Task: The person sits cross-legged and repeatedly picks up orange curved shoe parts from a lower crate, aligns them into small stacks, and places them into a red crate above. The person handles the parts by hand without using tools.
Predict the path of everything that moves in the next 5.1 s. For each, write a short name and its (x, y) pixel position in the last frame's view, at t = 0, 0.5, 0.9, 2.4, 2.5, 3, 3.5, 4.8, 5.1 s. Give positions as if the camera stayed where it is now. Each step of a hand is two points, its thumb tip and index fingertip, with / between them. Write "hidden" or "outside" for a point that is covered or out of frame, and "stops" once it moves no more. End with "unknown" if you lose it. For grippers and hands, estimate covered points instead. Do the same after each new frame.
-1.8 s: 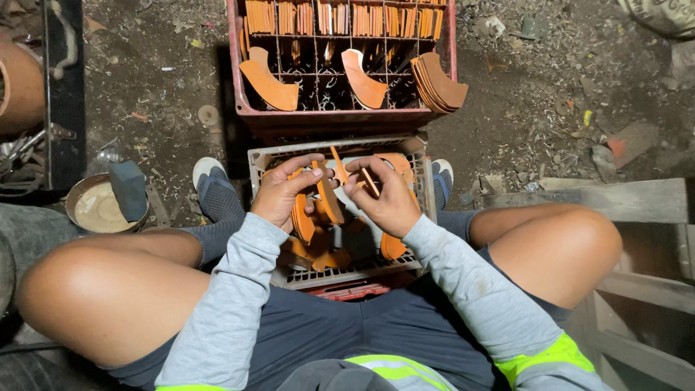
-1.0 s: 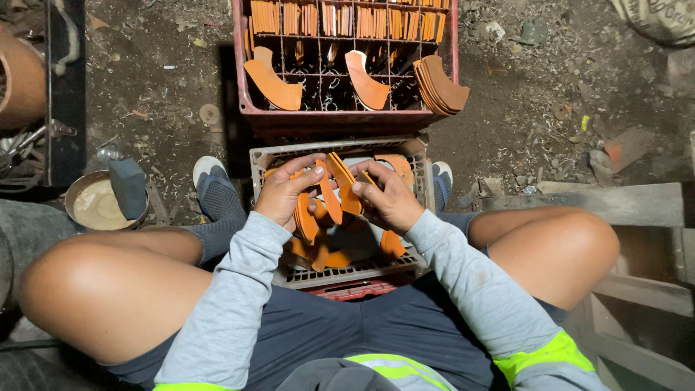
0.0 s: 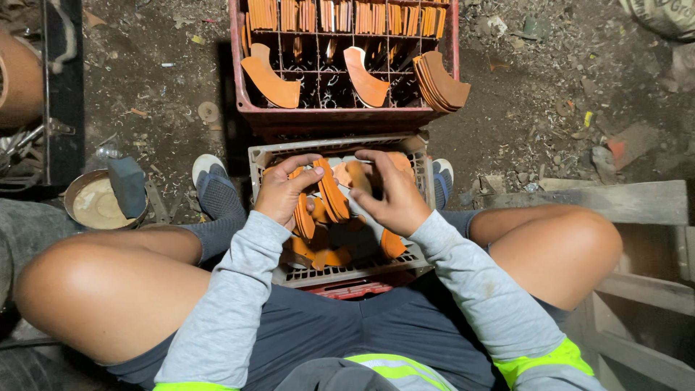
stack of orange curved shoe parts: (304, 215) (304, 214) (304, 213) (316, 226) (313, 224) (326, 228) (324, 223) (310, 215) (309, 214)
orange curved shoe part: (359, 178) (367, 177) (330, 176) (345, 171) (343, 174) (343, 182) (347, 181) (371, 174) (393, 160)
left hand: (319, 170)/(320, 160) (318, 170)/(318, 160) (308, 169)/(310, 155) (332, 173)/(331, 173) (327, 171)/(331, 170) (336, 185)/(337, 170) (333, 175)/(337, 158) (313, 166)/(315, 158) (311, 165)/(314, 160)
right hand: (354, 193)/(359, 152) (370, 167)/(363, 170) (350, 196)/(349, 181) (343, 193)/(353, 175) (343, 190)/(352, 176) (350, 184)/(351, 173) (349, 198)/(355, 173) (354, 184)/(349, 182) (369, 163)/(371, 166)

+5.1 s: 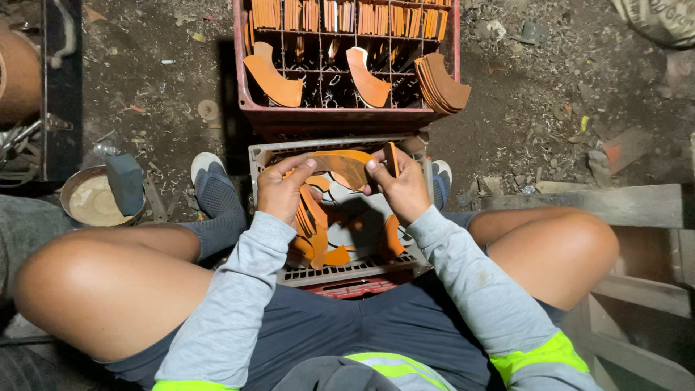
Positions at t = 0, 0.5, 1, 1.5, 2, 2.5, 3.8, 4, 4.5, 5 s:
stack of orange curved shoe parts: (308, 213) (308, 213) (306, 208) (305, 216) (317, 219) (310, 208) (294, 211) (294, 212) (301, 213) (307, 212)
orange curved shoe part: (393, 160) (387, 160) (388, 163) (379, 155) (350, 175) (321, 180) (316, 178) (317, 187) (324, 187) (321, 193)
orange curved shoe part with brown back: (342, 164) (343, 162) (338, 171) (343, 179) (345, 177) hidden hidden hidden hidden hidden
orange curved shoe part: hidden hidden hidden hidden hidden hidden hidden (347, 190) (333, 173) (333, 180)
left hand: (311, 164)/(314, 158) (311, 162)/(315, 158) (305, 161)/(312, 156) (314, 167)/(319, 163) (324, 167)/(334, 163) (305, 155)/(317, 149) (305, 158)/(307, 154) (306, 160)/(311, 156) (310, 161)/(311, 159) (307, 158)/(306, 160)
right hand: (370, 162)/(371, 166) (362, 168)/(367, 167) (379, 171)/(385, 168) (376, 175)/(373, 166) (345, 192)/(343, 169) (338, 210)/(340, 190) (367, 204)/(352, 190) (357, 194)/(358, 184) (344, 188)/(353, 181) (344, 186)/(347, 182)

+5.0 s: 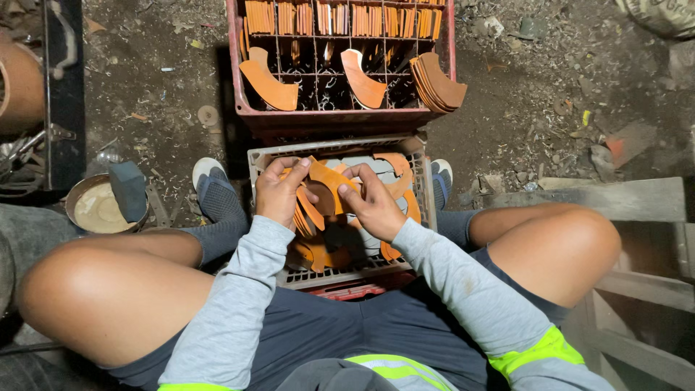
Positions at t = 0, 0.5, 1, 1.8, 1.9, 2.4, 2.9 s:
stack of orange curved shoe parts: (307, 215) (308, 213) (304, 213) (281, 208) (287, 211) (302, 237) (233, 207)
orange curved shoe part: (332, 182) (333, 182) (360, 155) (390, 225) hidden hidden hidden
orange-brown curved shoe part: hidden hidden hidden hidden hidden (358, 232) (320, 197)
left hand: (306, 162)/(305, 163) (305, 162)/(309, 165) (304, 164)/(312, 165) (280, 154)/(286, 152) (289, 156)/(295, 155) (329, 195)/(326, 191) (231, 154)/(235, 148)
right hand: (344, 188)/(347, 184) (346, 185)/(344, 184) (370, 162)/(369, 159) (385, 239)/(399, 230) (383, 238)/(395, 225) (363, 237)/(363, 218) (318, 188)/(319, 176)

